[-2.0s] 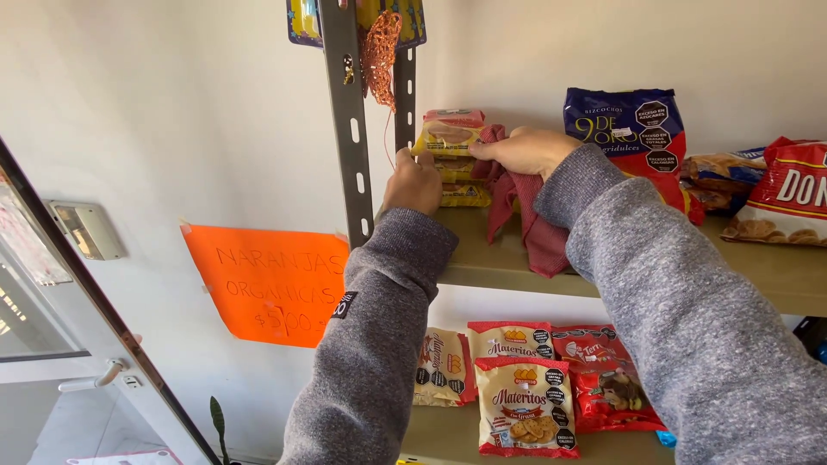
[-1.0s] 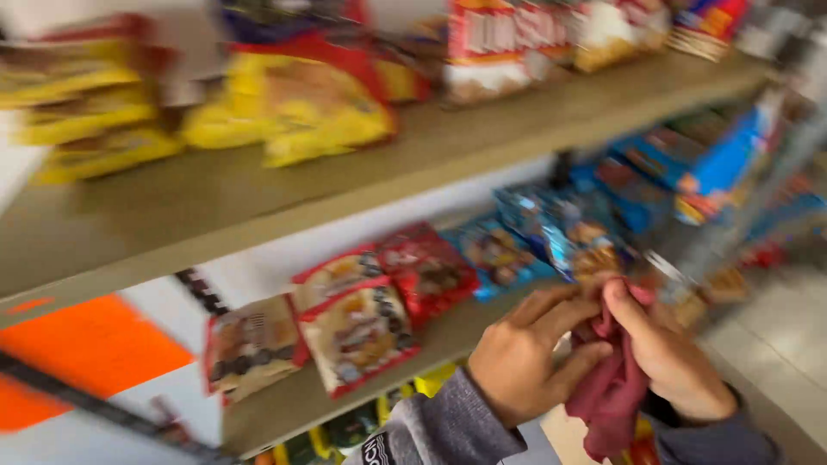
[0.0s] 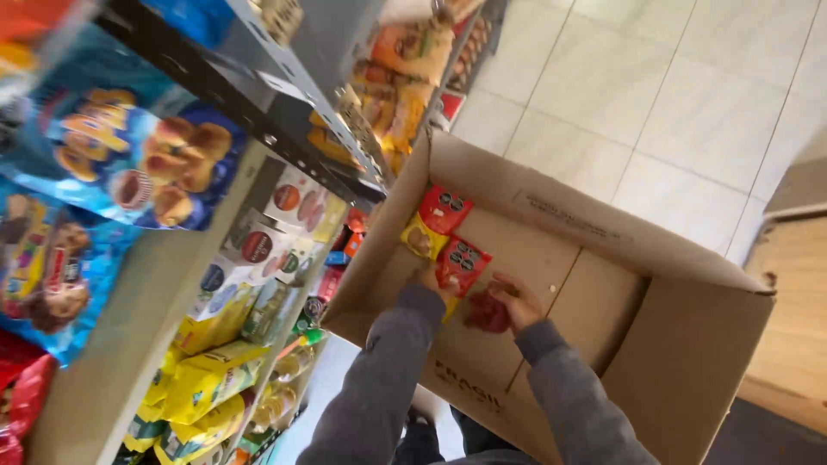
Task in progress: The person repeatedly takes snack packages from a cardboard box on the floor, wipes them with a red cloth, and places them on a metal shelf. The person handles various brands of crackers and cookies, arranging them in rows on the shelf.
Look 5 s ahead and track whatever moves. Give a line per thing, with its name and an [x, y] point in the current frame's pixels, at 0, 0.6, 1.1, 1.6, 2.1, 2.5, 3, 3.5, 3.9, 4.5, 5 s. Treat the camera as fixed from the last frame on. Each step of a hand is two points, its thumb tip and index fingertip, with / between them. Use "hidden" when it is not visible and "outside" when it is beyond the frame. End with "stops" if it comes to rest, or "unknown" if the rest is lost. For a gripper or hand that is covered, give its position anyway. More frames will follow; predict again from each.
red cloth: [488, 309] [486, 324] [502, 339] [420, 359] [215, 411] outside hidden hidden hidden hidden hidden
red and yellow 9 de Oro cracker pack: [457, 271] [458, 276] [493, 291] [419, 306] outside hidden hidden hidden hidden hidden hidden
left hand: [455, 289]/[439, 271] [452, 313]/[436, 273] [504, 325]/[475, 284] [423, 298]/[426, 299] outside unknown
right hand: [487, 288]/[492, 275] [485, 307]/[498, 301] [476, 292]/[484, 286] [425, 326]/[430, 285] [157, 410]/[144, 347] outside unknown

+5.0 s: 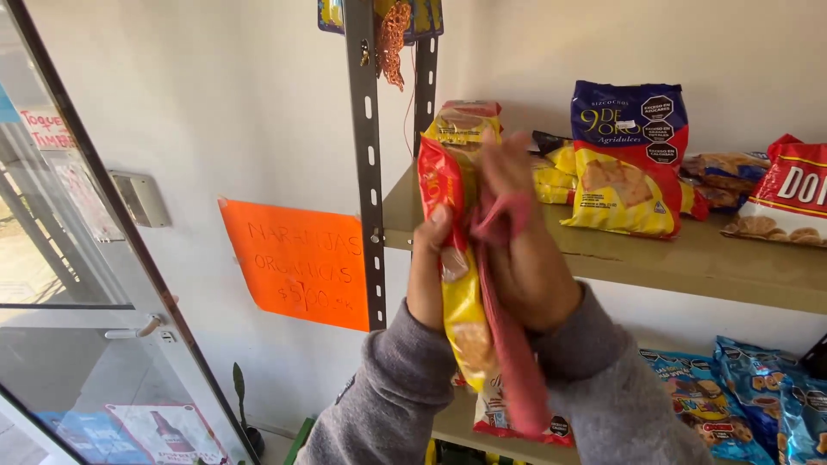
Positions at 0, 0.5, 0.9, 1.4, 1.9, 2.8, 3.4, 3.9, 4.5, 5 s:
red cloth: [508, 316] [563, 340] [532, 216] [523, 224] [525, 227] [536, 232] [670, 363] outside outside outside
red and yellow 9 de Oro cracker pack: [456, 258] [533, 152] [539, 84] [518, 133] [511, 144] [516, 156] [524, 162] stops
left hand: [446, 210]/[479, 187] [525, 78]/[494, 83] [505, 55]/[502, 58] [500, 159]/[493, 120] [483, 165]/[490, 118] [481, 175]/[484, 116] [611, 326]/[595, 275] outside outside outside
right hand: [480, 215]/[505, 156] [503, 260]/[553, 165] [524, 107]/[556, 95] [505, 139]/[543, 115] [505, 160]/[520, 124] [523, 161]/[528, 133] [683, 249]/[680, 250] outside outside outside

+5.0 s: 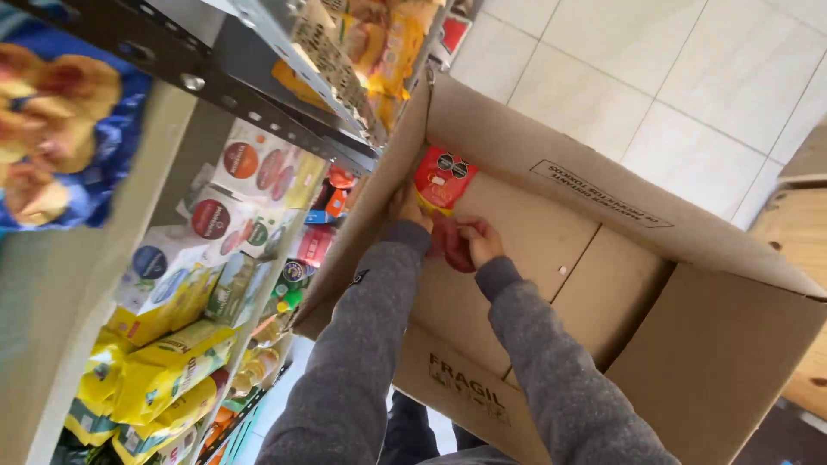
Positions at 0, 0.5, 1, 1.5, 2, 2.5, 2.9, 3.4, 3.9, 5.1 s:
red cloth: [451, 243] [458, 273] [475, 296] [387, 351] hidden hidden hidden hidden outside hidden
red and yellow 9 de Oro cracker pack: [441, 185] [448, 230] [465, 237] [252, 344] hidden hidden hidden hidden hidden hidden
left hand: [424, 205]/[412, 177] [452, 221]/[423, 219] [463, 241]/[438, 213] [308, 376]/[259, 267] unknown
right hand: [463, 227]/[457, 214] [442, 236]/[454, 239] [462, 263]/[464, 235] [352, 305]/[348, 221] unknown

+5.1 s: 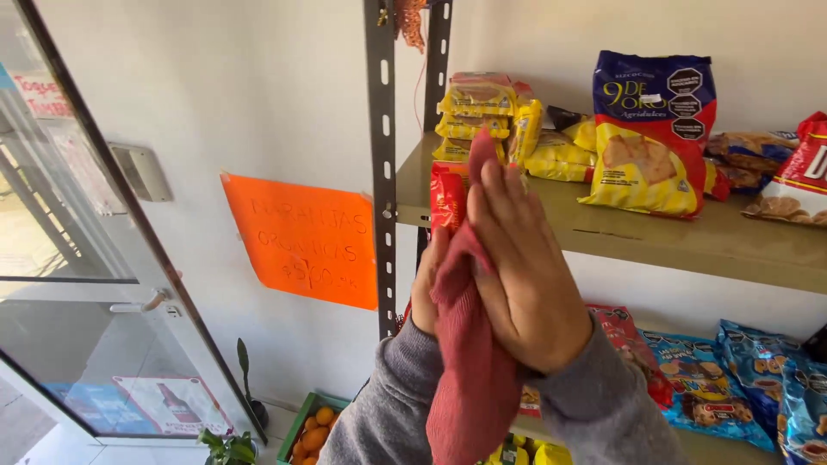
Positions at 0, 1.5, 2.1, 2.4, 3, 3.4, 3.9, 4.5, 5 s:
red cloth: [468, 342] [520, 225] [520, 231] [522, 231] [519, 232] [521, 230] [585, 169] [428, 183] [581, 279]
red and yellow 9 de Oro cracker pack: [448, 213] [490, 92] [481, 103] [481, 109] [491, 96] [491, 96] [490, 104] stops
left hand: [440, 230]/[473, 203] [469, 128]/[433, 63] [465, 169]/[439, 92] [476, 176]/[434, 114] [462, 159]/[448, 115] [479, 163]/[439, 116] [448, 206]/[448, 198] [421, 207]/[428, 197] [531, 216]/[536, 214]
right hand: [479, 258]/[477, 192] [490, 133]/[507, 108] [494, 164]/[520, 133] [497, 163]/[530, 132] [499, 152]/[514, 125] [497, 159]/[524, 135] [630, 139]/[651, 104] [452, 219]/[451, 207] [618, 264]/[615, 223]

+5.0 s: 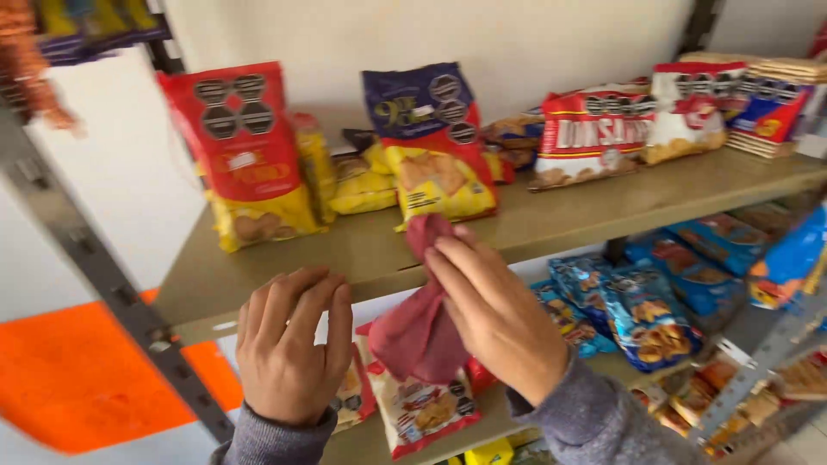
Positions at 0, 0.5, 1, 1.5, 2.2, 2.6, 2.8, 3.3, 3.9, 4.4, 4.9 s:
red cloth: [420, 323] [554, 194] [744, 212] [659, 243] [506, 405] outside outside [474, 452] [232, 301] [240, 342] [284, 332]
cream and red Materitos bag: [426, 407] [426, 407] [426, 407] [426, 407] [426, 407] [428, 389] [417, 403] [411, 397] [411, 410] stops
left hand: [337, 287]/[343, 280] [492, 257]/[481, 249] [463, 243]/[456, 248] [478, 235]/[475, 246] [436, 453]/[435, 431] outside/[425, 453] outside/[418, 437] [429, 438]/[435, 430] [149, 352]/[92, 332] [150, 306]/[95, 290] [154, 306]/[100, 292]
right hand: [447, 291]/[428, 253] [572, 228]/[563, 203] [765, 169]/[759, 168] [659, 222]/[653, 199] [518, 417]/[509, 403] [514, 440]/[502, 431] [493, 417]/[484, 417] [468, 430]/[468, 406] [238, 322]/[211, 297] [232, 336]/[212, 311] [270, 322]/[275, 293]

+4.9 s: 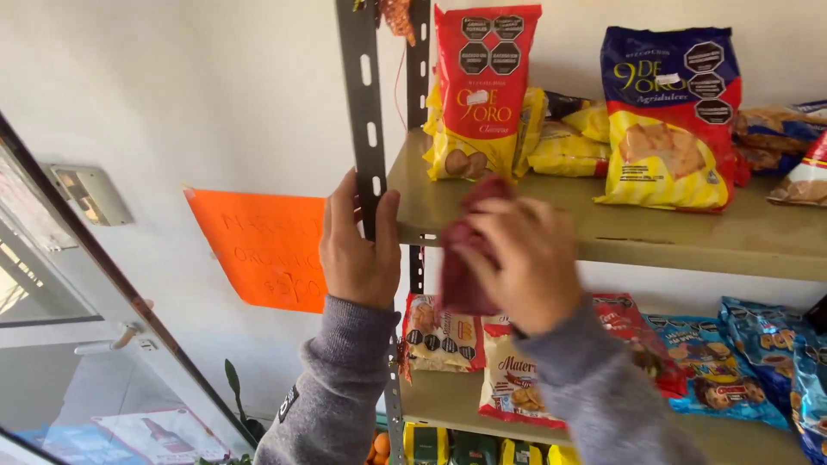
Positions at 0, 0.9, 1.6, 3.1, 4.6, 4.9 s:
red cloth: [468, 252] [729, 281] outside outside outside outside
left hand: [390, 193]/[357, 171] [617, 228]/[614, 230] [711, 238]/[703, 242] [744, 447]/[760, 436] outside outside
right hand: [458, 239]/[471, 215] [728, 269]/[751, 243] outside outside outside outside

